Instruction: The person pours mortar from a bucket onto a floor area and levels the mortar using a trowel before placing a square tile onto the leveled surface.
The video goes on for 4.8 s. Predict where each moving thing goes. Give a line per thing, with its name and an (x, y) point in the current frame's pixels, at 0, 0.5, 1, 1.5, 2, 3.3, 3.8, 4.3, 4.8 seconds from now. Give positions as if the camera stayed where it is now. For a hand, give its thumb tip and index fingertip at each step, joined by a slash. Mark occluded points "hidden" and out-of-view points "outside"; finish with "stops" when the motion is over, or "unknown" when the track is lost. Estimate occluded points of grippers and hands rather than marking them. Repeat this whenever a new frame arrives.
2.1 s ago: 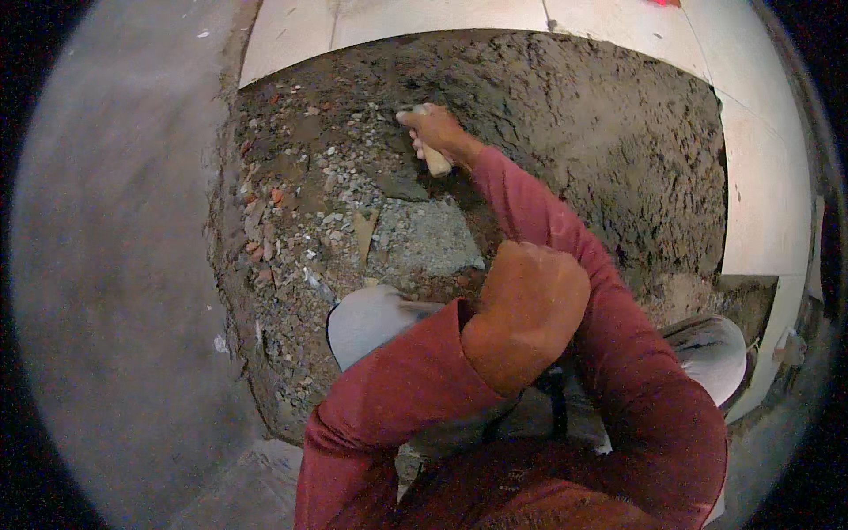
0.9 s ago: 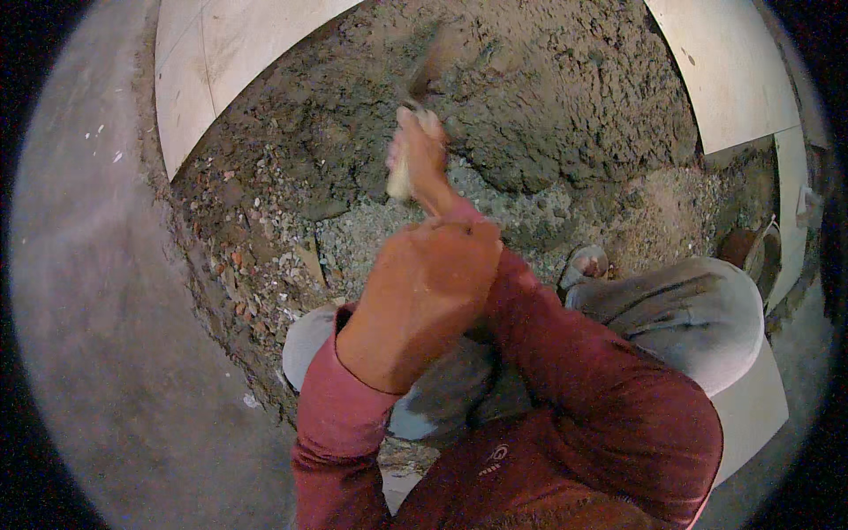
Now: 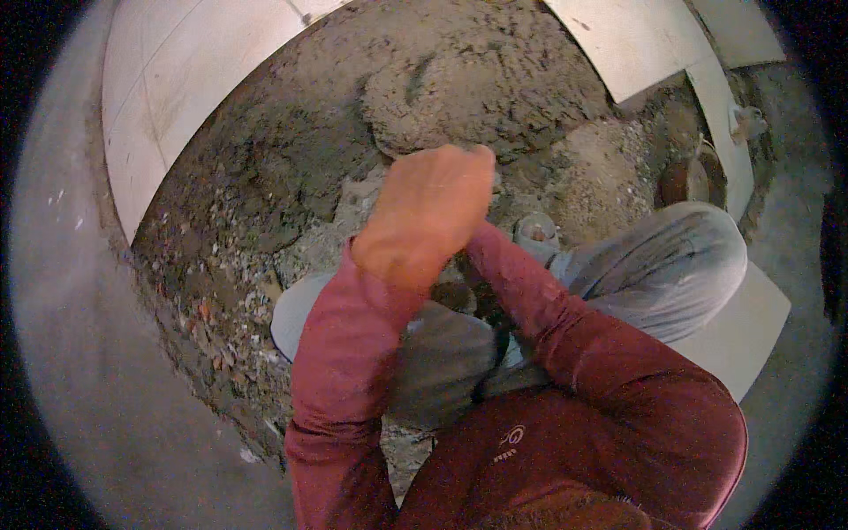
metal trowel with wooden handle: (342, 131) (414, 47) (595, 86) (483, 141) (601, 105) (530, 22) (511, 25) (502, 14) (525, 34)
left hand: (476, 181)/(464, 175) (374, 174)/(355, 184) (345, 217)/(334, 204) (452, 40)/(453, 22) (276, 35)/(275, 35) (312, 223)/(308, 210) (360, 229)/(355, 217) (362, 230)/(356, 222) (373, 210)/(370, 196)
right hand: (409, 181)/(417, 171) (412, 39)/(402, 39) (593, 87)/(595, 96) (508, 170)/(501, 143) (607, 130)/(610, 119) (533, 14)/(528, 23) (513, 16)/(507, 22) (503, 8)/(498, 13) (533, 29)/(526, 35)

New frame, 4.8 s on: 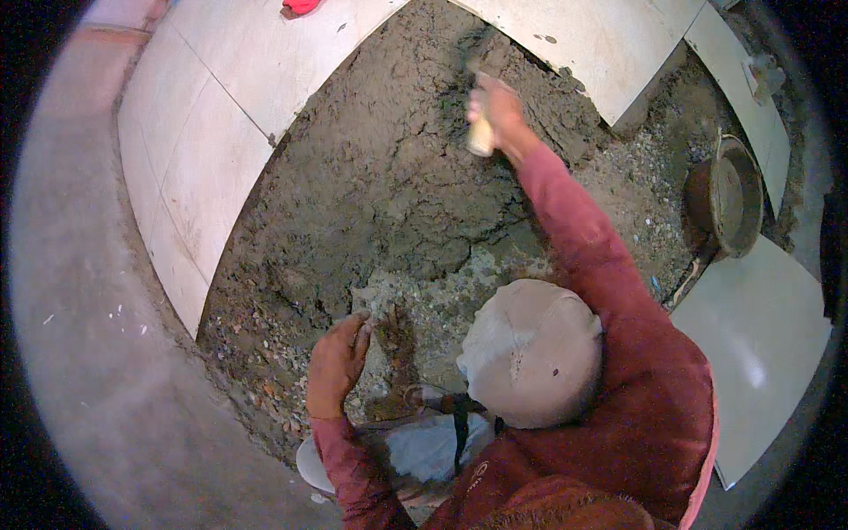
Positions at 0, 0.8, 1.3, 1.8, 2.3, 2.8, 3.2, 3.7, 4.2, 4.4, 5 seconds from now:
metal trowel with wooden handle: (477, 82) (550, 153) (618, 148) (609, 153) (607, 157) (642, 149) (552, 171) (504, 228) (450, 164) (455, 216) (393, 134)
left hand: (365, 332)/(363, 318) (355, 344)/(353, 332) (345, 366)/(340, 353) (346, 357)/(341, 344) (347, 358)/(344, 344) (351, 357)/(346, 343) (361, 353)/(357, 337) (350, 360)/(343, 343) (341, 371)/(333, 355) (340, 371)/(331, 354) (317, 382)/(308, 366)
right hand: (482, 73)/(479, 82) (552, 152)/(549, 159) (625, 156)/(631, 153) (620, 152)/(617, 162) (620, 149)/(629, 163) (651, 157)/(648, 157) (563, 169)/(567, 182) (519, 244)/(516, 230) (466, 171)/(454, 161) (462, 221)/(466, 196) (428, 118)/(395, 118)

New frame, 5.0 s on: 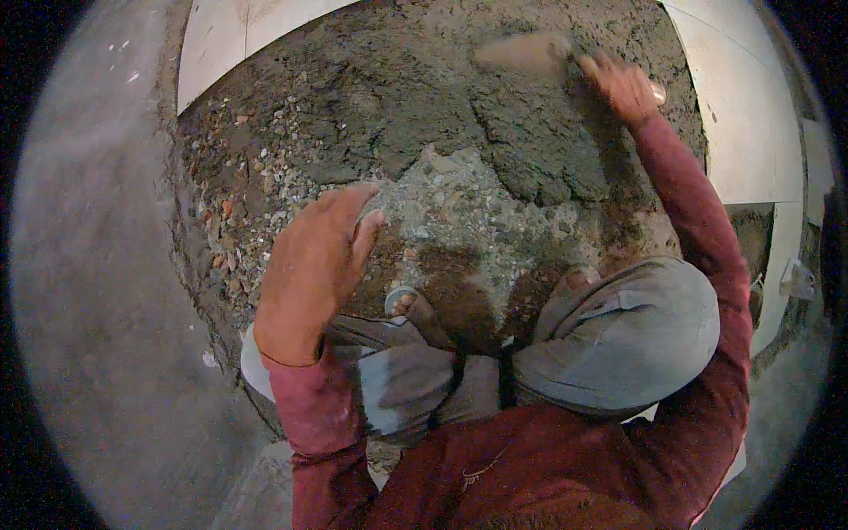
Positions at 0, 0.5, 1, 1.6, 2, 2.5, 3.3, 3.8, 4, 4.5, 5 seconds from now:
metal trowel with wooden handle: (567, 61) (445, 92) (402, 110) (434, 48) (499, 45) (527, 48) (591, 73) (650, 129) (693, 165) (543, 48) (600, 87)
left hand: (376, 217)/(368, 191) (387, 211)/(378, 185) (365, 214)/(357, 186) (358, 223)/(348, 196) (366, 235)/(357, 207) (387, 219)/(377, 192) (400, 207)/(397, 178) (416, 191)/(410, 168) (407, 196)/(402, 169) (422, 189)/(414, 165) (371, 221)/(364, 196)
right hand: (605, 77)/(582, 53) (446, 94)/(454, 97) (397, 114)/(415, 112) (433, 41)/(437, 54) (518, 43)/(504, 63) (530, 43)/(526, 57) (596, 71)/(591, 80) (657, 133)/(645, 140) (697, 177)/(691, 176) (548, 47)/(544, 55) (602, 82)/(601, 91)

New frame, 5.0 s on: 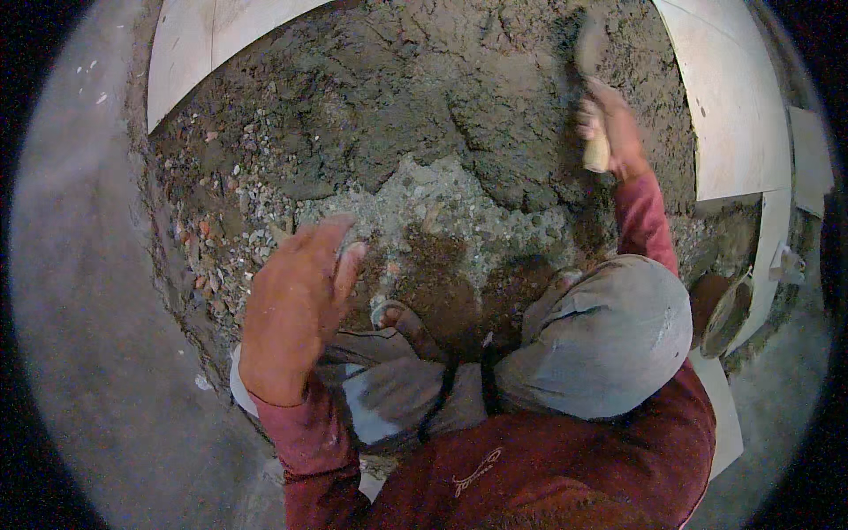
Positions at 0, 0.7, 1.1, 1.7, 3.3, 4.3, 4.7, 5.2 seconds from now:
metal trowel with wooden handle: (590, 86) (567, 89) (555, 91) (593, 136) (665, 70) (619, 56) (670, 66) (545, 26)
left hand: (351, 250)/(342, 222) (372, 225)/(363, 196) (353, 235)/(342, 209) (385, 233)/(378, 203) (368, 241)/(363, 211) (402, 211)/(395, 184) (387, 225)/(383, 198) (381, 242)/(378, 209)
right hand: (592, 81)/(590, 90) outside (574, 71)/(569, 63) (619, 157)/(603, 121) (648, 88)/(663, 73) (633, 78)/(631, 54) (675, 60)/(660, 70) (557, 23)/(548, 37)

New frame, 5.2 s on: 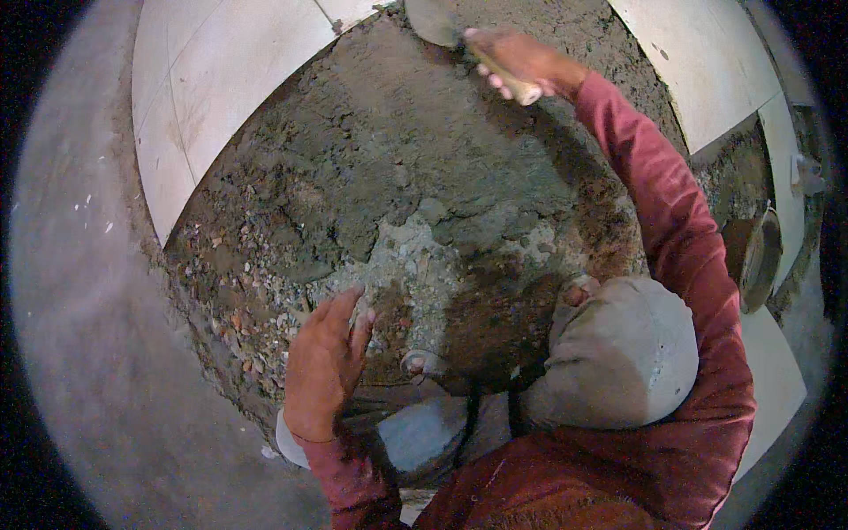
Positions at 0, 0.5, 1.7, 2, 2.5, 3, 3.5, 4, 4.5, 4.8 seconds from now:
metal trowel with wooden handle: (464, 44) (431, 22) (379, 15) outside (523, 39) (625, 104) (690, 167) (591, 135) (372, 44) (400, 79)
left hand: (366, 319)/(357, 291) (358, 337)/(346, 309) (398, 300)/(388, 275) (392, 289)/(378, 274) (400, 294)/(393, 270) (408, 286)/(400, 260) (397, 295)/(393, 267) (464, 341)/(455, 325) (435, 361)/(434, 343) (421, 366)/(418, 347)
right hand: (473, 35)/(473, 52) (440, 8)/(451, 32) (401, 26)/(395, 14) outside outside (606, 11)/outside (693, 197)/(695, 186) (620, 168)/(621, 135) (388, 62)/(369, 44) (428, 94)/(423, 79)

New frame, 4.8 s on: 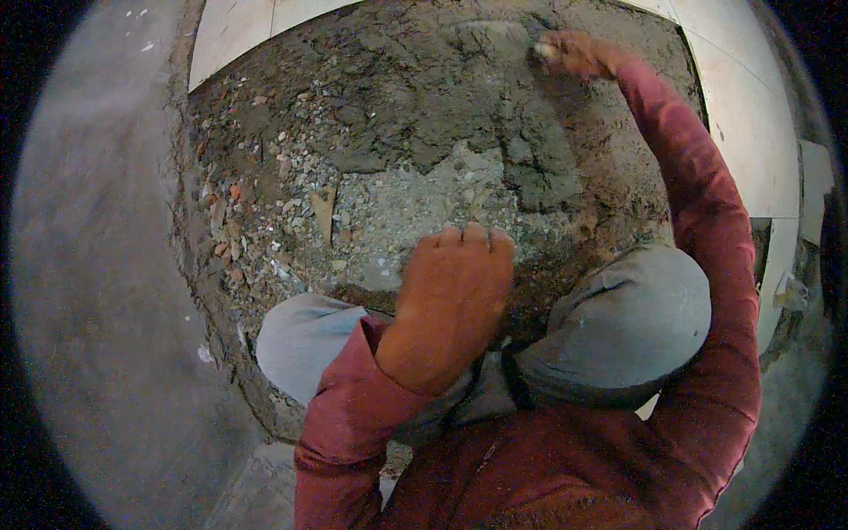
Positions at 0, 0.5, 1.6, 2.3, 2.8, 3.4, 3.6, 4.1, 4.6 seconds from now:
metal trowel with wooden handle: (527, 40) (578, 132) (671, 88) (673, 159) (675, 225) (588, 231) (570, 221) (575, 131) (669, 189)
left hand: (492, 270)/(494, 250) (504, 243)/(498, 217) (482, 214)/(472, 195) (503, 203)/(499, 184) (495, 193)/(490, 166) (491, 203)/(481, 176) (470, 210)/(461, 180) (481, 210)/(475, 184) (480, 208)/(471, 183)
right hand: (546, 62)/(544, 50) (590, 152)/(581, 146) (681, 83)/(671, 81) (680, 164)/(670, 161) (679, 238)/(681, 228) (597, 251)/(602, 232) (562, 252)/(570, 241) (585, 133)/(575, 141) (674, 193)/(672, 190)

